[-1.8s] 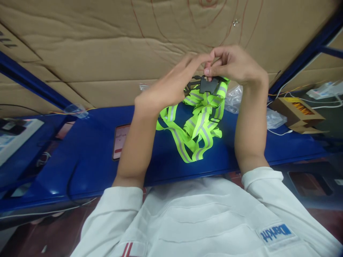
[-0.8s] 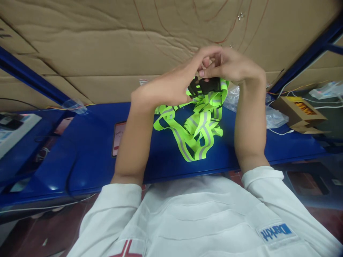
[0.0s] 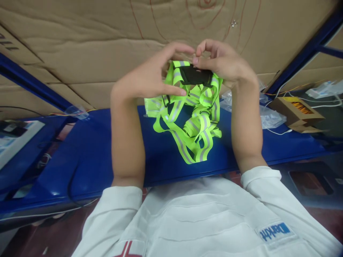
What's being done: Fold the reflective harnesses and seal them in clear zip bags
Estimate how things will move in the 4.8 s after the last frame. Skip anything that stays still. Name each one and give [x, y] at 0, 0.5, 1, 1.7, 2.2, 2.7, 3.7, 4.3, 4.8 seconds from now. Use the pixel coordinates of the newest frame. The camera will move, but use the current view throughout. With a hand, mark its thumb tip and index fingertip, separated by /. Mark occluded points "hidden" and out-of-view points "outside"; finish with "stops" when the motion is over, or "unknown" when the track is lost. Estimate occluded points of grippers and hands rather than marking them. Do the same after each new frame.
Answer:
neon green reflective harness with black buckle: [190, 107] [192, 103] [194, 94] [181, 81] [185, 90] [182, 87] [186, 91] [185, 94] [185, 97]
left hand: [187, 90]/[197, 54] [178, 59]/[198, 41] [176, 54]/[187, 55] [160, 6]/[181, 15] [180, 20]/[164, 16] [176, 13]/[167, 18] [180, 28]/[176, 2] [190, 44]/[185, 21] [185, 49]/[171, 27]
right hand: [189, 64]/[197, 57] [203, 48]/[199, 38] outside/[184, 7] [167, 59]/[176, 63] [190, 45]/[198, 61] [175, 50]/[190, 59] [209, 42]/[192, 56] [180, 63]/[183, 51] [175, 63]/[182, 49]

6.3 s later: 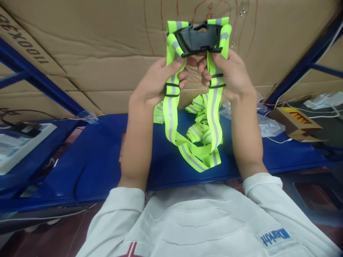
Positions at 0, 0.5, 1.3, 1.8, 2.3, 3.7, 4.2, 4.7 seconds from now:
neon green reflective harness with black buckle: [196, 93] [194, 91] [192, 91] [194, 105] [191, 112] [187, 99] [199, 95] [198, 95]
left hand: [191, 52]/[186, 67] [187, 61]/[184, 68] [185, 61]/[183, 59] [188, 67]/[190, 58] [189, 75]/[188, 66] unknown
right hand: [207, 50]/[207, 63] [199, 47]/[200, 63] [201, 52]/[203, 60] [197, 53]/[197, 68] [188, 78]/[191, 65] [181, 74]/[184, 76] [205, 40]/[208, 56] [202, 50]/[209, 64]

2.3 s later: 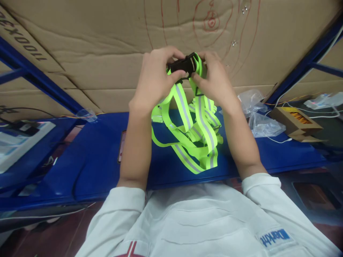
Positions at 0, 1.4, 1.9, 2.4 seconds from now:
neon green reflective harness with black buckle: [192, 111] [188, 98] [200, 94] [199, 94]
right hand: [189, 76]/[192, 63] [182, 71]/[185, 75] [207, 37]/[210, 54] [204, 48]/[211, 62]

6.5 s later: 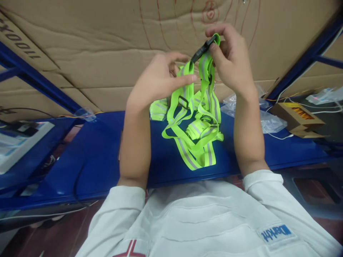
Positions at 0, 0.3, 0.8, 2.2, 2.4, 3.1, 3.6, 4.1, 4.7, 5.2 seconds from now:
neon green reflective harness with black buckle: [197, 106] [202, 101] [203, 116] [190, 91] [201, 80] [195, 94] [192, 102] [188, 99] [188, 103] [196, 107]
left hand: [201, 79]/[196, 64] [201, 58]/[199, 58] [202, 80]/[206, 54] outside/[169, 30] [167, 29]/[174, 55] unknown
right hand: [210, 48]/[206, 38] [213, 42]/[208, 32] [201, 49]/[198, 46] [196, 68]/[197, 64] [216, 31]/[214, 41] unknown

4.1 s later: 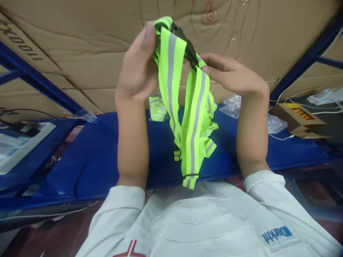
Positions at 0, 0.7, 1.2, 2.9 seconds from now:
neon green reflective harness with black buckle: [188, 100] [187, 103] [196, 108] [194, 97]
left hand: [152, 20]/[172, 30] [171, 14]/[188, 32] [208, 62]/[202, 52] unknown
right hand: [196, 76]/[192, 69] [197, 71]/[191, 59] [211, 60]/[213, 30] [196, 48]/[201, 49]

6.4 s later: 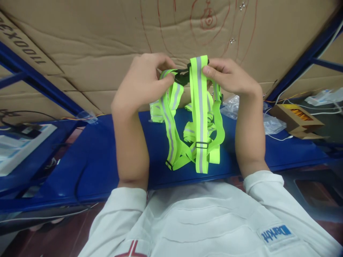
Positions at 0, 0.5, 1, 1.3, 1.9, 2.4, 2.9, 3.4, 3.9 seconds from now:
neon green reflective harness with black buckle: [193, 114] [189, 113] [188, 118] [188, 122] [192, 132] [191, 132] [189, 122] [193, 105] [199, 97]
left hand: [176, 79]/[177, 76] [174, 74]/[178, 57] [175, 83]/[183, 67] [175, 88]/[183, 84] [189, 99]/[186, 98] [187, 93]/[186, 97] [187, 96]/[186, 86] [182, 48]/[182, 51] [198, 67]/[191, 45]
right hand: [196, 67]/[201, 78] [190, 59]/[191, 57] [204, 82]/[204, 69] [208, 86]/[202, 88] [208, 104]/[200, 103] [207, 102]/[201, 100] [206, 80]/[199, 82] [203, 53]/[208, 54] [205, 40]/[208, 37]

